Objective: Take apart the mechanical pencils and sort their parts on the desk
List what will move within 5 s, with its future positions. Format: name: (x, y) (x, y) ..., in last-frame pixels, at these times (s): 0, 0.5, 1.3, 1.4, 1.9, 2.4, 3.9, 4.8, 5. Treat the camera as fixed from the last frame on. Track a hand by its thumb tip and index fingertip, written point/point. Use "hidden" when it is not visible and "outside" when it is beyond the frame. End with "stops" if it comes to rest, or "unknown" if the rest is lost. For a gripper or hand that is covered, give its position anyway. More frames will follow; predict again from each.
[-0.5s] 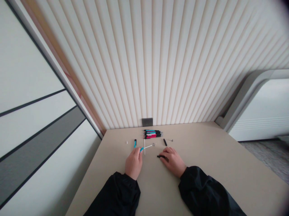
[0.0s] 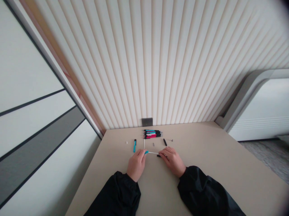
thin white inner tube: (153, 153) (153, 150) (153, 147) (153, 145) (150, 147) (147, 146) stops
left hand: (145, 155)/(147, 152) (143, 153)/(146, 151) (142, 152)/(145, 147) (142, 152)/(144, 149) (145, 156)/(146, 152) stops
right hand: (161, 154)/(159, 155) (164, 151)/(162, 149) (162, 152)/(162, 154) (162, 152)/(162, 155) (153, 154)/(154, 158) (150, 156)/(150, 157) (156, 143)/(156, 145) (155, 145)/(155, 145) (155, 145)/(155, 144)

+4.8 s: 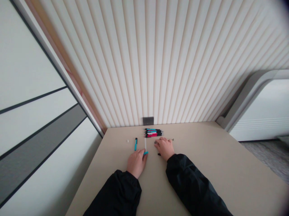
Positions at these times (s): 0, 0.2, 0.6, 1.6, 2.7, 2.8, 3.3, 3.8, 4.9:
teal pencil barrel: (146, 153) (146, 154) (146, 153) (146, 153) hidden hidden (150, 156) (154, 153) (152, 153)
small white clicker piece: hidden hidden hidden hidden hidden hidden (147, 149) (147, 174) hidden
left hand: (146, 155)/(146, 151) (146, 154)/(146, 151) (146, 154)/(146, 151) (146, 154)/(146, 151) (148, 156)/(150, 154) (149, 156)/(151, 154) (149, 154)/(148, 148) (150, 156)/(149, 154) (133, 158)/(133, 162)
right hand: (156, 144)/(156, 144) (156, 144)/(155, 142) (156, 144)/(155, 142) (156, 144)/(155, 143) (149, 154)/(148, 152) (151, 154)/(150, 153) (154, 162)/(152, 160) (156, 159)/(154, 157) (155, 160)/(152, 149)

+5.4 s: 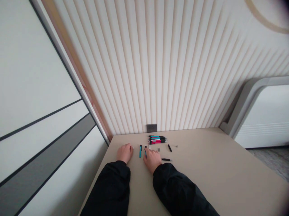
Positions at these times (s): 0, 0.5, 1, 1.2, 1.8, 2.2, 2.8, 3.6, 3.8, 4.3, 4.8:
left hand: (131, 147)/(131, 149) (132, 148)/(131, 147) (134, 148)/(135, 147) (134, 148)/(135, 148) (134, 148)/(135, 146) (133, 148)/(134, 148) (134, 148)/(135, 147) (133, 148)/(134, 146) (134, 147)/(135, 145) (151, 158)/(153, 156) (152, 160)/(155, 160)
right hand: (146, 155)/(145, 151) (143, 155)/(144, 153) (144, 154)/(144, 155) (144, 154)/(144, 155) (144, 155)/(145, 158) (143, 155)/(144, 157) (141, 157)/(143, 157) (144, 160)/(145, 161) (157, 163)/(155, 164) (171, 158)/(169, 157) (173, 153)/(170, 149)

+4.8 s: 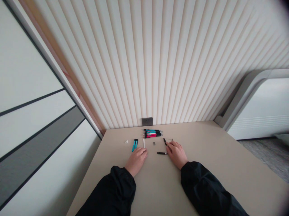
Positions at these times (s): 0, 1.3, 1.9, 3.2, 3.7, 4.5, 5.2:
black pencil grip: (161, 153) (161, 153) (161, 151) (162, 149) stops
left hand: (147, 155)/(150, 154) (138, 152)/(141, 148) (138, 152)/(141, 146) (142, 153)/(144, 149) (150, 156)/(151, 150) (157, 153)/(159, 147) (157, 154)/(160, 148)
right hand: (168, 147)/(165, 143) (163, 154)/(161, 153) (164, 152)/(162, 151) (165, 151)/(163, 149) stops

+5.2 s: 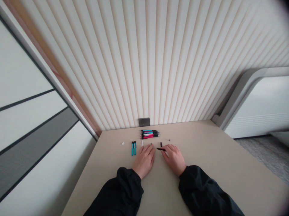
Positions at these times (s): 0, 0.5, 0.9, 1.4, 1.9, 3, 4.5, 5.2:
black pencil grip: (160, 149) (164, 144) (163, 145) (159, 155) (157, 160) (157, 157) stops
left hand: (154, 156)/(157, 150) (154, 157)/(157, 153) (154, 158)/(158, 155) (155, 158)/(159, 152) (158, 161)/(158, 160) (155, 159)/(157, 155) (155, 159)/(157, 157) (156, 159)/(157, 157)
right hand: (163, 151)/(162, 150) (165, 147)/(164, 145) (167, 149)/(166, 150) (160, 156)/(158, 157) (159, 157)/(161, 164) (160, 156)/(157, 159) (174, 141)/(172, 140) (173, 141)/(170, 136)

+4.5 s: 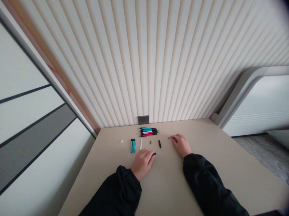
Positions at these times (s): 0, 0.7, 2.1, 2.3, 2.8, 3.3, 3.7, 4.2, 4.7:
black pencil grip: (154, 154) (154, 155) (162, 142) (162, 143) (162, 144) (162, 145) (162, 146) (162, 146) hidden
left hand: (154, 156)/(156, 155) (155, 157)/(156, 154) (152, 156)/(155, 154) (153, 155)/(155, 156) (153, 156)/(155, 157) (152, 155)/(154, 156) (145, 152)/(147, 151) (146, 153)/(148, 153) (135, 151)/(137, 148)
right hand: (173, 138)/(170, 138) (172, 139)/(169, 134) (165, 145)/(167, 149) (164, 146)/(166, 150) (158, 147)/(158, 137) (158, 146)/(157, 141) (160, 146)/(157, 142) (159, 146)/(157, 140) (156, 135)/(155, 137)

